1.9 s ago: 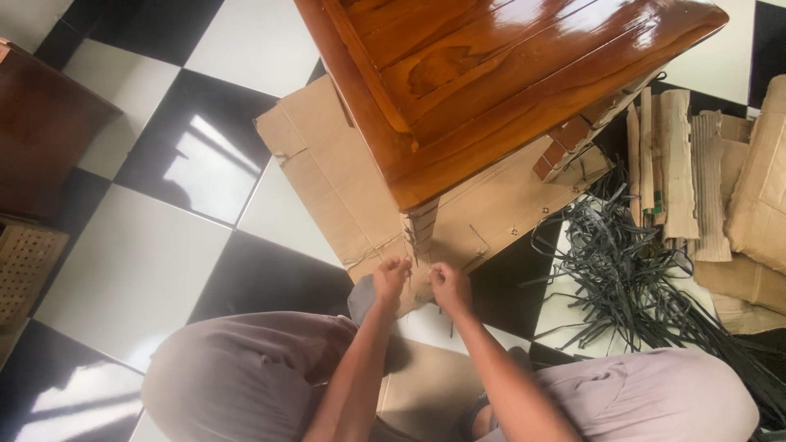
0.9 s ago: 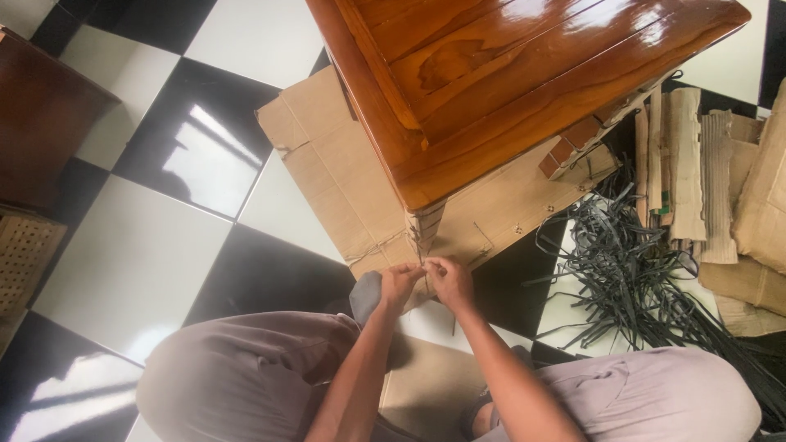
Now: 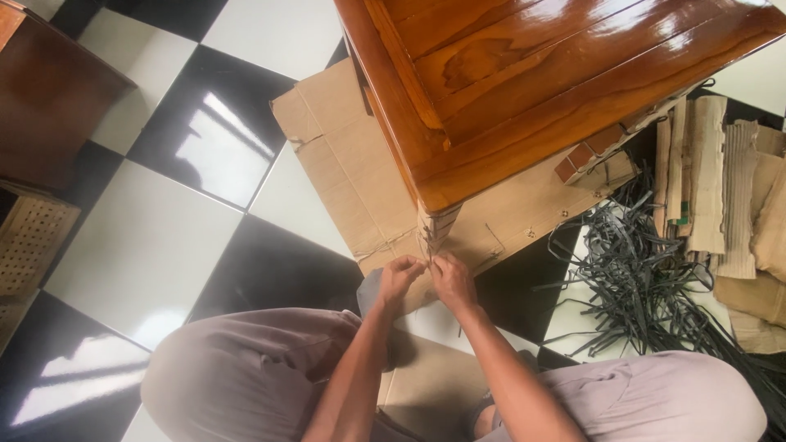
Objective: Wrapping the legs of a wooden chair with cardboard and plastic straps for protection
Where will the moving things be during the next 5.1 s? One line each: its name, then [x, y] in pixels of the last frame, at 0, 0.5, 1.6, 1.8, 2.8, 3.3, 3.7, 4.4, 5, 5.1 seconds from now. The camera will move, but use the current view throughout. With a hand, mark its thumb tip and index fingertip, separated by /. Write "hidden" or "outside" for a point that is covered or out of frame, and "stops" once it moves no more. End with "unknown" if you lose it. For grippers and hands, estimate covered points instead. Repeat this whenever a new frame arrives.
left hand: [423, 266]/[422, 266] [413, 250]/[429, 252] [423, 267]/[422, 261] [418, 260]/[417, 260] [422, 258]/[420, 264] [410, 256]/[409, 264] [409, 249]/[409, 252] [430, 269]/[431, 268] [431, 275]/[432, 269] [433, 275]/[430, 266]
right hand: [430, 264]/[429, 265] [437, 264]/[434, 263] [435, 269]/[427, 262] [443, 265]/[439, 260] [447, 262]/[452, 263] [449, 259]/[452, 260] [449, 261]/[451, 263] [437, 272]/[437, 269] [434, 262]/[434, 258] [436, 264]/[433, 260]

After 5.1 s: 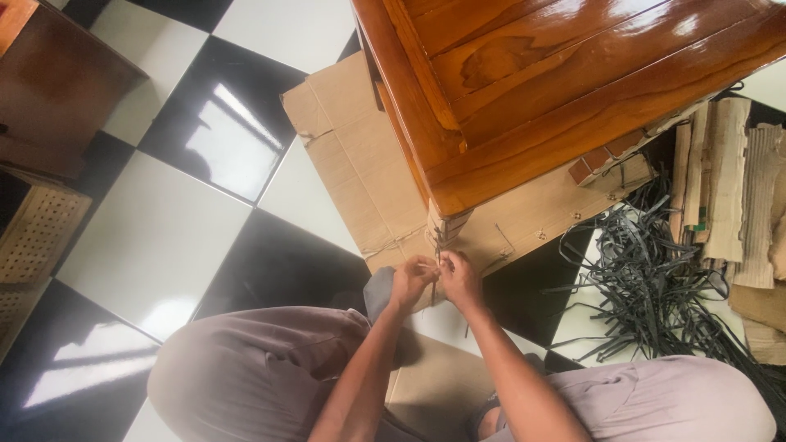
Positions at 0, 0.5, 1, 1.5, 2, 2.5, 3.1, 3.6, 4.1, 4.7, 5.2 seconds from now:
left hand: [439, 276]/[436, 266] [427, 254]/[432, 259] [431, 254]/[432, 257] [434, 254]/[434, 257] [433, 262]/[431, 256] [430, 256]/[427, 257] [432, 257]/[427, 259] [432, 270]/[429, 267] [426, 263]/[423, 263] [403, 234]/[401, 231] [385, 72]/[366, 90]
right hand: [442, 264]/[439, 260] [440, 262]/[437, 264] [441, 259]/[437, 260] [441, 262]/[436, 257] [444, 265]/[435, 258] [442, 257]/[447, 251] [449, 250]/[451, 248] [462, 293]/[463, 282] [477, 308]/[470, 291] [487, 292]/[489, 286] [592, 143]/[562, 155]

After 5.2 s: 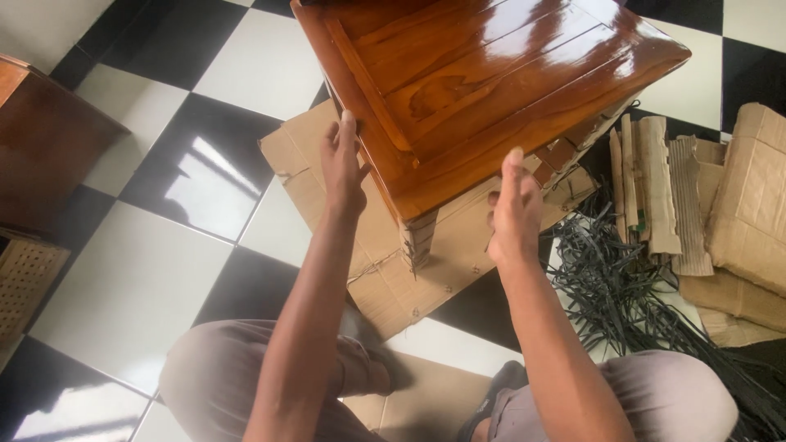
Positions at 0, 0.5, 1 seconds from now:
glossy wooden chair: [485, 104] [491, 98] [505, 53]
left hand: [350, 111]/[338, 126] [365, 65]/[362, 86] [386, 39]/[390, 54]
right hand: [513, 154]/[500, 166] [491, 145]/[508, 145] [538, 84]/[540, 101]

